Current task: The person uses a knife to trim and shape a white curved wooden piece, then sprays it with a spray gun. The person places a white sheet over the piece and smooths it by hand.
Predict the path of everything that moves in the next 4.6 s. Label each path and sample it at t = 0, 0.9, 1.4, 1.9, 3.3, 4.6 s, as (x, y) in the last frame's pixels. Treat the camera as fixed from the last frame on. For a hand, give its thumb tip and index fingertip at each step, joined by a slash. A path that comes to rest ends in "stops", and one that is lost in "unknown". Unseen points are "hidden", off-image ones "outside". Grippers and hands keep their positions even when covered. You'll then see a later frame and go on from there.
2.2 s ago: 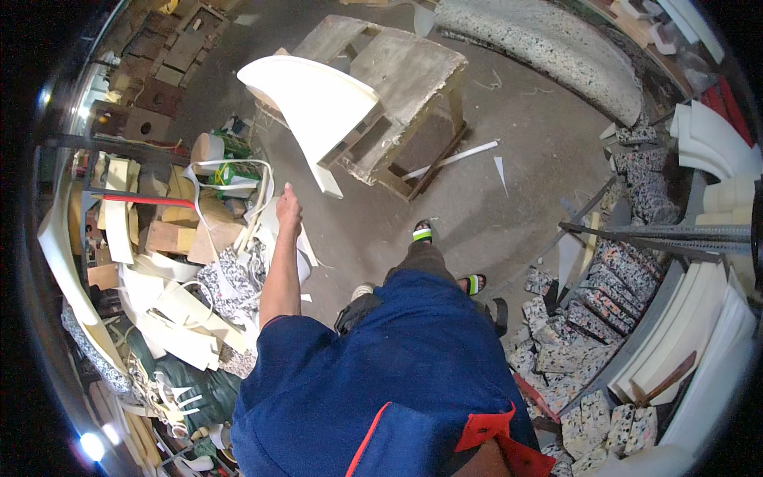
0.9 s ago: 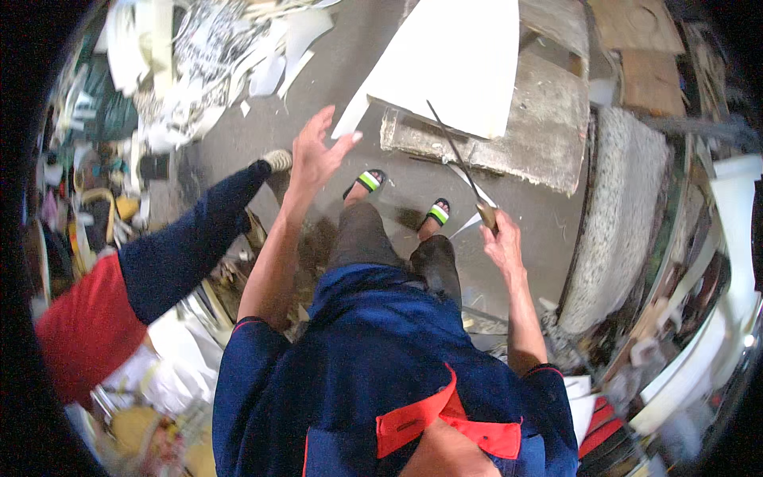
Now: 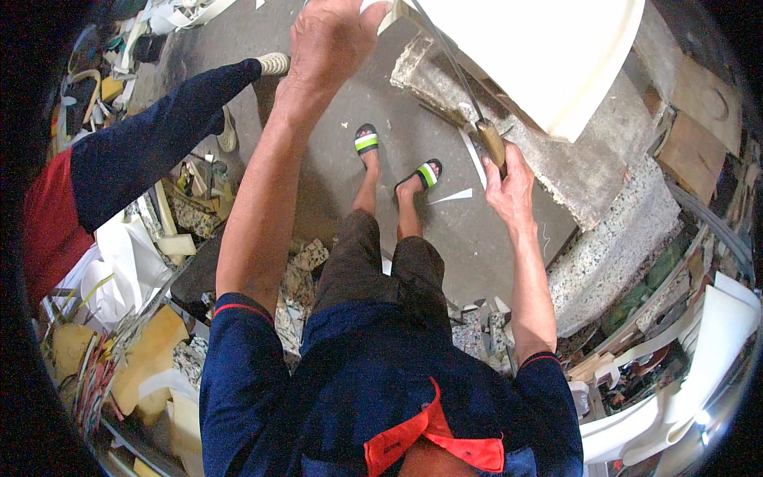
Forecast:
long knife with wooden handle: (471, 101) (473, 99) (471, 99) (472, 99) (520, 237) (536, 186)
short white foam offcut: (386, 17) (389, 20) (383, 28) (382, 25) (227, 289) hidden
left hand: (378, 6)/(371, 4) (379, 1)/(369, 2) (381, 0)/outside outside (287, 249)/(283, 237) (119, 248)/(112, 253)
right hand: (488, 159)/(498, 148) (489, 158)/(498, 147) (489, 158)/(499, 144) (490, 157)/(501, 144) (514, 257)/(521, 253) (502, 269)/(526, 255)

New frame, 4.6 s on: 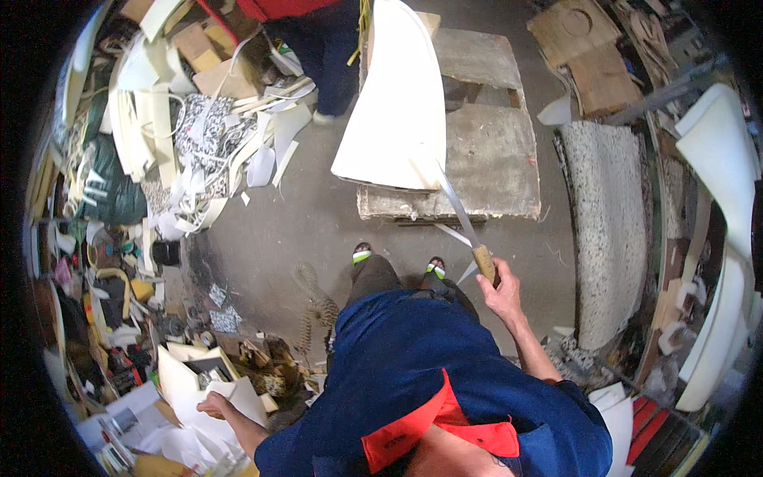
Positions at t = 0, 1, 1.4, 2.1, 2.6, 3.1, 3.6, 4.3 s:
long knife with wooden handle: (463, 218) (442, 236) (444, 232) (452, 218) (455, 157) (450, 103) (452, 89) (438, 46)
long white foam strip: hidden (455, 151) (453, 148) (451, 125) (442, 87) (423, 30) (416, 16) (402, 4)
left hand: (209, 395)/(202, 400) (430, 191)/(421, 185) (455, 195)/(438, 189) (447, 187)/(436, 190) (443, 187)/(434, 187) (437, 184)/(426, 187) (434, 186)/(425, 187) (445, 188)/(436, 191)
right hand: (480, 277)/(490, 260) (433, 276)/(452, 264) (438, 273)/(455, 261) (448, 244)/(463, 230) (458, 193)/(469, 186) (456, 135)/(466, 137) (460, 118)/(469, 121) (456, 69)/(465, 71)

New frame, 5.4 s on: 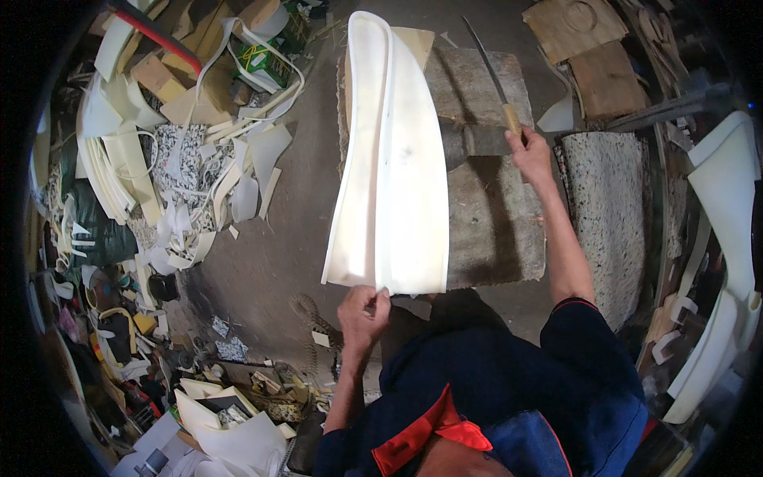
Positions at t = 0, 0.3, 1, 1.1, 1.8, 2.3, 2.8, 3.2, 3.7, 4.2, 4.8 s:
long knife with wooden handle: (497, 86) (456, 97) (427, 51) (441, 49) (393, 202) (388, 206) (315, 292) (348, 287) (364, 287) (372, 304) (399, 322)
white curved foam-covered piece: (393, 167) (393, 167) (371, 172) (356, 165) (396, 142) (397, 148) (391, 136) stops
long white foam strip: (386, 72) (374, 65) (374, 65) (374, 65) (374, 65) (374, 65) (397, 229) (389, 230) (380, 246) (381, 254) (375, 265)
left hand: (383, 292)/(376, 293) (311, 202)/(308, 197) (338, 102)/(358, 111) (337, 98)/(358, 104) (455, 160)/(436, 142) (430, 155)/(427, 143) (385, 215)/(408, 209) (369, 225)/(380, 218) (351, 235)/(362, 232) (348, 239)/(359, 235) (337, 266)/(346, 261)
right hand: (506, 133)/(513, 134) (464, 136)/(468, 139) (403, 106)/(423, 116) (401, 114)/(424, 125) (336, 184)/(340, 178) (326, 199)/(336, 205) (270, 308)/(285, 319) (314, 313)/(333, 321) (325, 316)/(344, 325) (334, 335)/(354, 342) (375, 356)/(395, 357)

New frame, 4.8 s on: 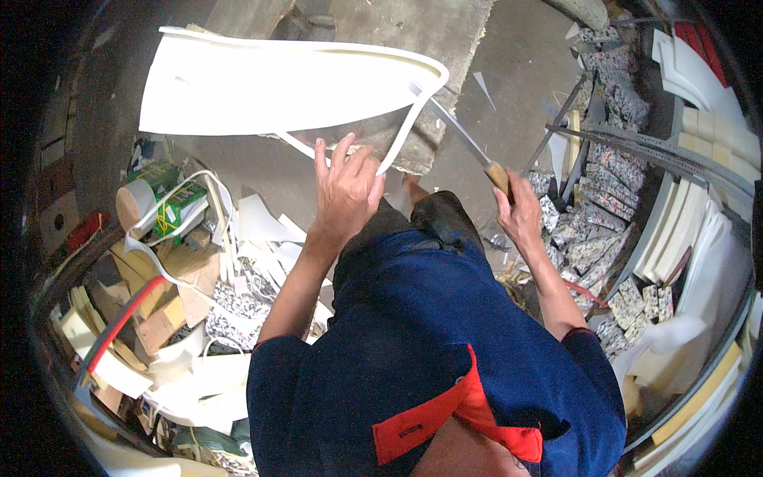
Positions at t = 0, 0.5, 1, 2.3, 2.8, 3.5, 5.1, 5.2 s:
long knife with wooden handle: (472, 145) (484, 118) (489, 97) (423, 54) (359, 43) (327, 39) (227, 20) (225, 19)
long white foam strip: (398, 141) (424, 153) (445, 151) (461, 148) (447, 141) (375, 127) (252, 78) (250, 78)
left hand: (378, 177)/(375, 164) (409, 194)/(406, 184) (434, 203)/(429, 192) (492, 212)/(492, 197) (470, 164)/(440, 177) (343, 73)/(340, 88) (370, 98)/(362, 99) (368, 96)/(361, 98)
right hand: (497, 190)/(508, 170) (515, 160)/(522, 138) (529, 132)/(531, 109) (478, 68)/(470, 42) (416, 53)/(413, 28) (387, 47)/(384, 24) (261, 24)/(264, 7) (253, 23)/(258, 7)

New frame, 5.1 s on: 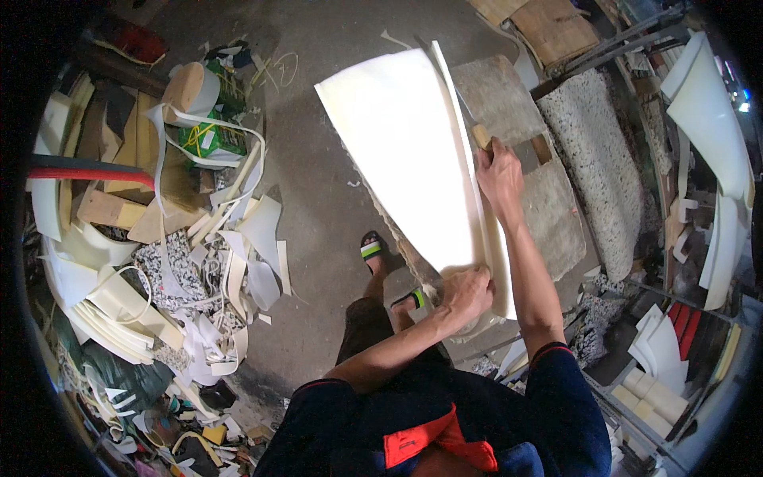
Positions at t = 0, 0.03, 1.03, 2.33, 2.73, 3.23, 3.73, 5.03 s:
long knife with wooden handle: (467, 110) (466, 107) (586, 318) outside (463, 476) hidden hidden hidden
long white foam strip: (477, 227) (476, 225) (212, 250) (489, 402) (507, 416) (470, 384) (371, 196) (372, 161)
left hand: (489, 284)/(481, 277) (489, 282)/(482, 276) (228, 281)/(223, 268) (483, 405)/(481, 397) (500, 421)/(500, 415) (447, 396)/(442, 392) (418, 193)/(430, 158) (453, 192)/(434, 158)
right hand: (483, 152)/(495, 139) (479, 143)/(491, 133) (558, 342)/(561, 340) (446, 476)/outside (459, 473)/(453, 473) (481, 471)/(478, 473) (549, 337)/(548, 323) (461, 86)/(442, 90)

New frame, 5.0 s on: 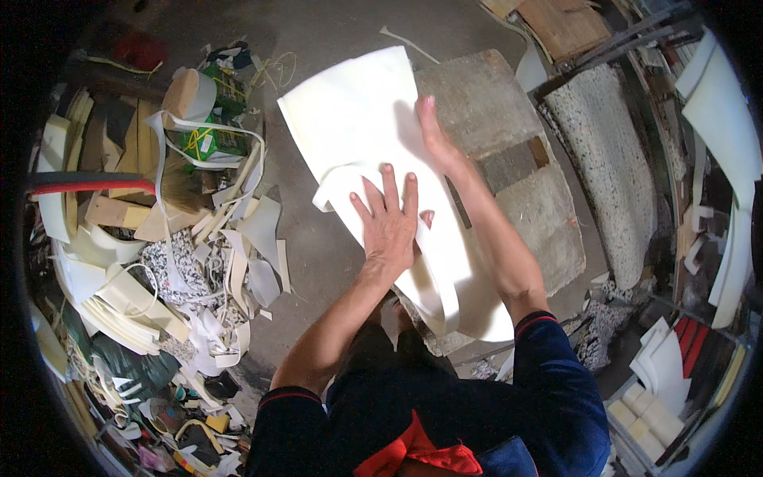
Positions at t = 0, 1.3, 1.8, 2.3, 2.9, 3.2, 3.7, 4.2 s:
long white foam strip: (340, 181) (349, 173) (390, 281) (214, 217) (126, 228) hidden hidden hidden
left hand: (427, 213)/(406, 177) (419, 197)/(402, 162) (387, 273)/(385, 253) (181, 241)/(176, 238) (117, 206)/(108, 202) (278, 138)/(290, 132) (283, 100)/(309, 100) (344, 197)/(369, 194)
right hand: (431, 96)/(420, 99) (510, 306)/(499, 282) (520, 356)/(523, 344) (517, 336)/(526, 323) (447, 276)/(477, 258) (379, 179)/(421, 150) (364, 183)/(414, 152) (360, 169)/(405, 142)

